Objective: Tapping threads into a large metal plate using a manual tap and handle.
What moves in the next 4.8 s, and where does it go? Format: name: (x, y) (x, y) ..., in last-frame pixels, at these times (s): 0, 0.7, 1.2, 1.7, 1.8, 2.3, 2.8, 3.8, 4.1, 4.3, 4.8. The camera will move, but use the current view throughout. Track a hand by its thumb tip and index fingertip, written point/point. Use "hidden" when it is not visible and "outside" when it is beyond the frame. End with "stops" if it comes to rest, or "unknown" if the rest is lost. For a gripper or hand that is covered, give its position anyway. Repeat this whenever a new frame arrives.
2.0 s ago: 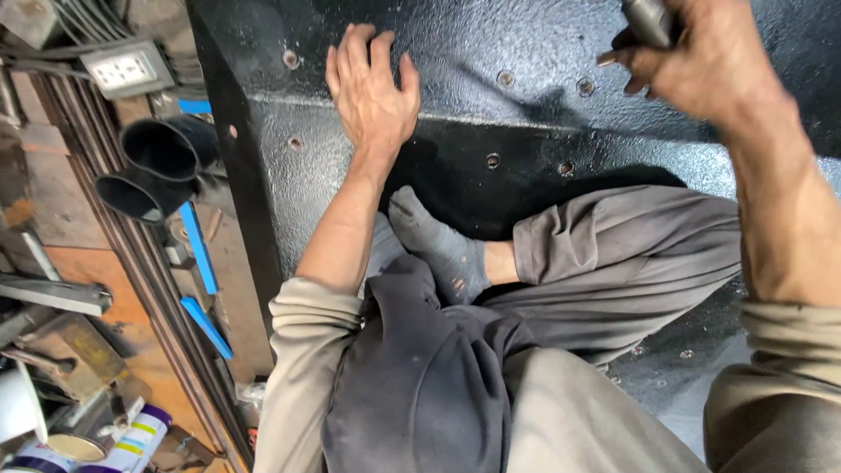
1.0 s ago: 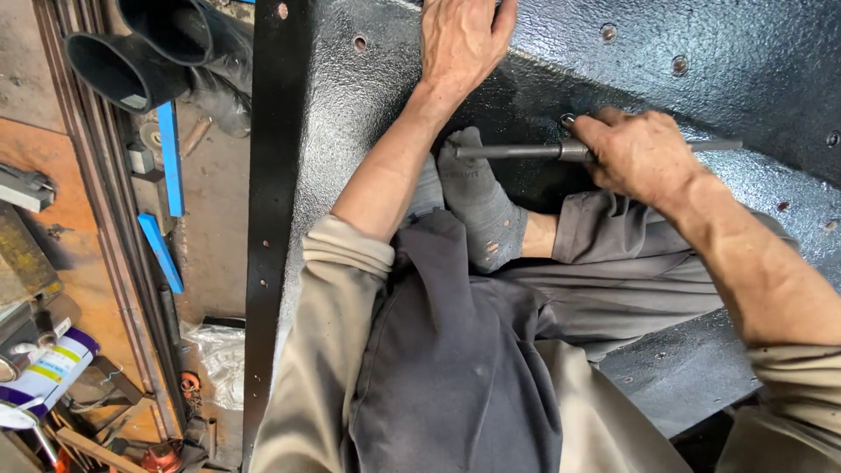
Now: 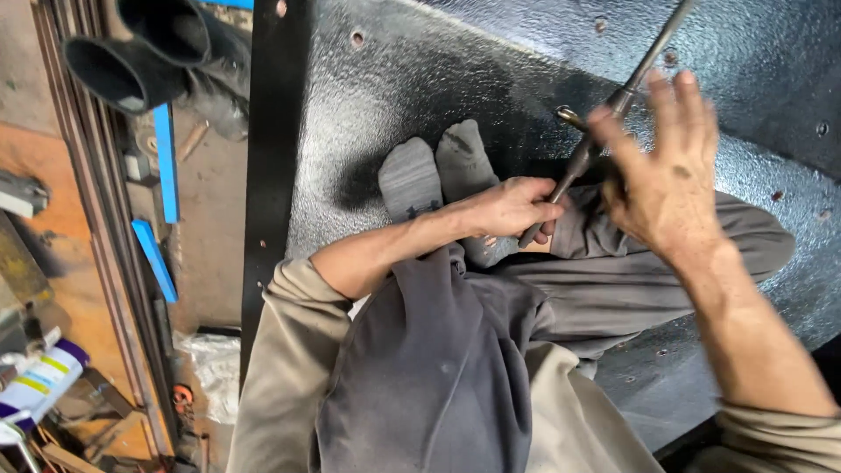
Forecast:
steel tap wrench with tap: (601, 129) (604, 142) (595, 129) (589, 148) (591, 143) (581, 122) (610, 114) (587, 111) (638, 131) (571, 112) (615, 54)
left hand: (559, 207)/(561, 210) (477, 104)/(482, 112) (557, 212)/(548, 222) (514, 165)/(508, 167) (510, 120)/(499, 119) (642, 76)/(607, 78) (624, 130)/(608, 98) (592, 121)/(593, 121) (621, 109)/(657, 51) (602, 94)/(536, 15) (605, 77)/(669, 12)
right hand: (612, 150)/(611, 98) (566, 132)/(590, 127) (570, 106)/(591, 107) (596, 168)/(628, 139) (588, 169)/(614, 145) (565, 142)/(571, 127) (756, 260)/(742, 259) (692, 227)/(738, 220) (698, 216)/(740, 207) (699, 213)/(740, 201) (677, 230)/(713, 212)

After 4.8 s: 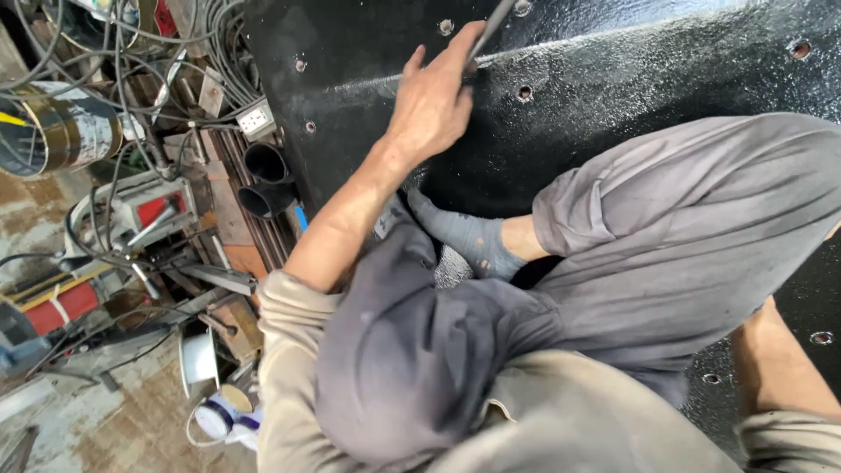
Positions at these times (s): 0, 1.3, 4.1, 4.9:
steel tap wrench with tap: (455, 74) (497, 78) (463, 20) (436, 79)
left hand: (463, 93)/(477, 21) (534, 220)/(519, 202) (486, 152)/(498, 135) (442, 92)/(436, 92)
right hand: (754, 208)/(811, 169) (675, 170)/(697, 128) (798, 108)/outside (722, 169)/(786, 142)

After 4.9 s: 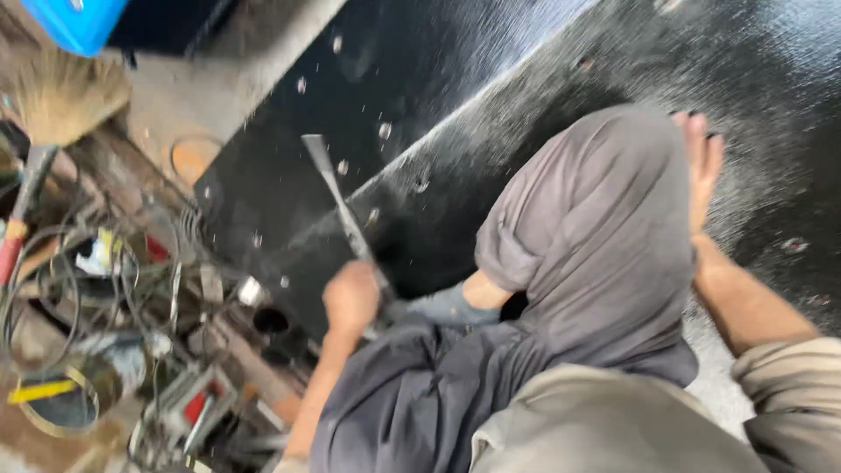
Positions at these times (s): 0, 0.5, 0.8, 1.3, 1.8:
steel tap wrench with tap: (359, 244) (342, 220) (343, 225) (366, 196) (382, 202)
left hand: (367, 251)/(365, 251) (356, 224)/(338, 230) (365, 240)/(342, 244) (385, 209)/(353, 173) (380, 225)/(372, 176)

